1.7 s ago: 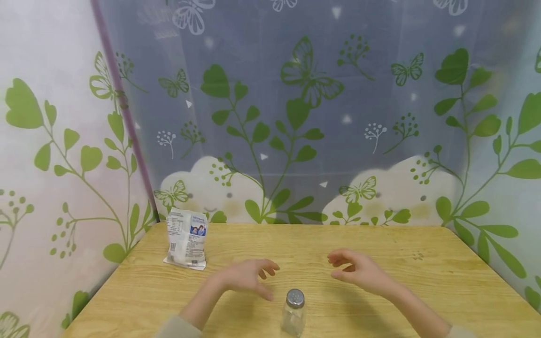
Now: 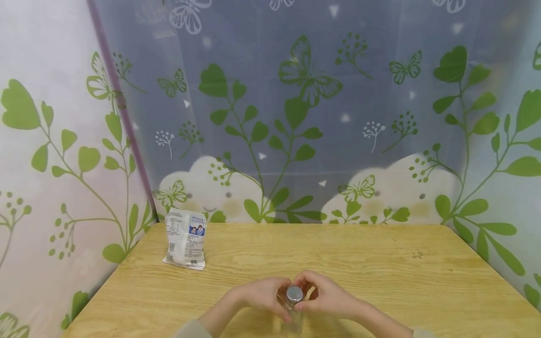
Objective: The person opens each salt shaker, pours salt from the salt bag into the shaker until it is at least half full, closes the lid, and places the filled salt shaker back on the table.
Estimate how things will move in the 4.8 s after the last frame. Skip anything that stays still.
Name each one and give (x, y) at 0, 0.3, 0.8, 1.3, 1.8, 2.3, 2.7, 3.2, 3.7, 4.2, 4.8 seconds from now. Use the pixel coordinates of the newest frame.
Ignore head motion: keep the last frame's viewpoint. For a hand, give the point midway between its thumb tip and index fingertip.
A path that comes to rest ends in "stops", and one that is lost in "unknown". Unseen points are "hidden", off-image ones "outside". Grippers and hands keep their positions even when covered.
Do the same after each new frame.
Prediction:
right hand: (293, 290) (293, 288) (291, 283) (291, 284) (291, 284) stops

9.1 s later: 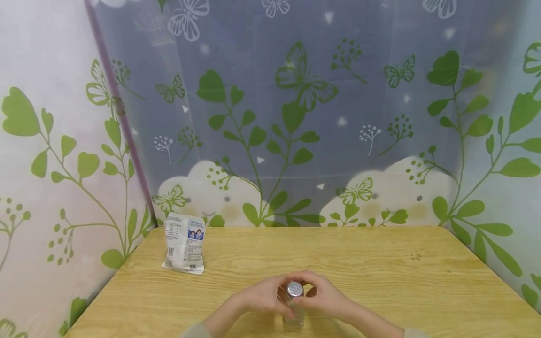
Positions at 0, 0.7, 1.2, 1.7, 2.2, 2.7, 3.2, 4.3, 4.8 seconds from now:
round metal shaker lid: (295, 289) (295, 289) (295, 289) (295, 288) (305, 276) (319, 282) (324, 289) (324, 311) (323, 313)
right hand: (288, 282) (288, 282) (288, 283) (288, 283) (300, 271) (313, 275) (318, 283) (316, 310) (314, 312)

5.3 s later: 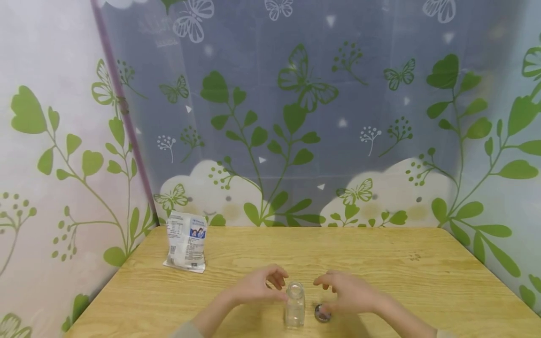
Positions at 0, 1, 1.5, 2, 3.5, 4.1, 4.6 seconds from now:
white printed salt bag: (186, 242) (186, 242) (186, 242) (186, 242) (185, 246) (185, 234) (181, 219)
left hand: (288, 281) (198, 219) (183, 208) (186, 206) (187, 219) (187, 204) (180, 186)
right hand: (314, 290) (249, 214) (227, 204) (211, 225) (203, 257) (201, 246) (203, 235)

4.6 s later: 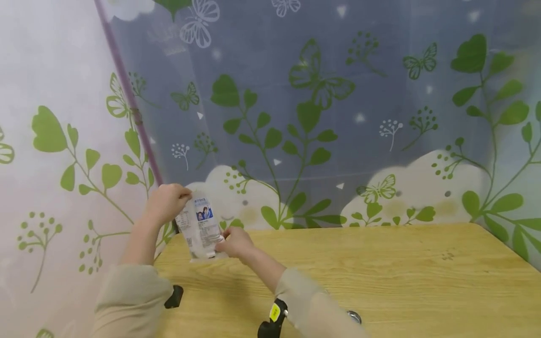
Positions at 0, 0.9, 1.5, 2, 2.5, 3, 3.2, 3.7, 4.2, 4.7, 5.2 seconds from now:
white printed salt bag: (200, 226) (247, 215) (282, 218) (302, 226) (322, 234) (333, 240) (337, 242) (349, 249) (359, 256) (367, 268) (366, 275)
left hand: (196, 193) (236, 184) (274, 188) (292, 195) (306, 206) (314, 213) (314, 219) (314, 235) (321, 244) (326, 258) (321, 266)
right hand: (222, 241) (269, 226) (303, 227) (320, 236) (342, 238) (356, 244) (359, 245) (372, 249) (384, 251) (393, 258) (391, 262)

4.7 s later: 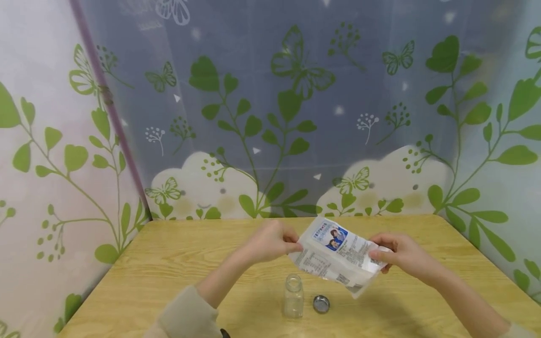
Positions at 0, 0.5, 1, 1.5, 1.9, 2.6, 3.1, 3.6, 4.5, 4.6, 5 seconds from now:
white printed salt bag: (336, 255) (336, 262) (335, 262) (331, 261) (330, 260) (328, 260) (326, 259) stops
left hand: (299, 247) (294, 255) (293, 257) (289, 257) (288, 257) (286, 259) (283, 260) stops
right hand: (362, 247) (360, 250) (358, 249) (354, 246) (353, 244) (351, 242) (348, 239) (346, 237) stops

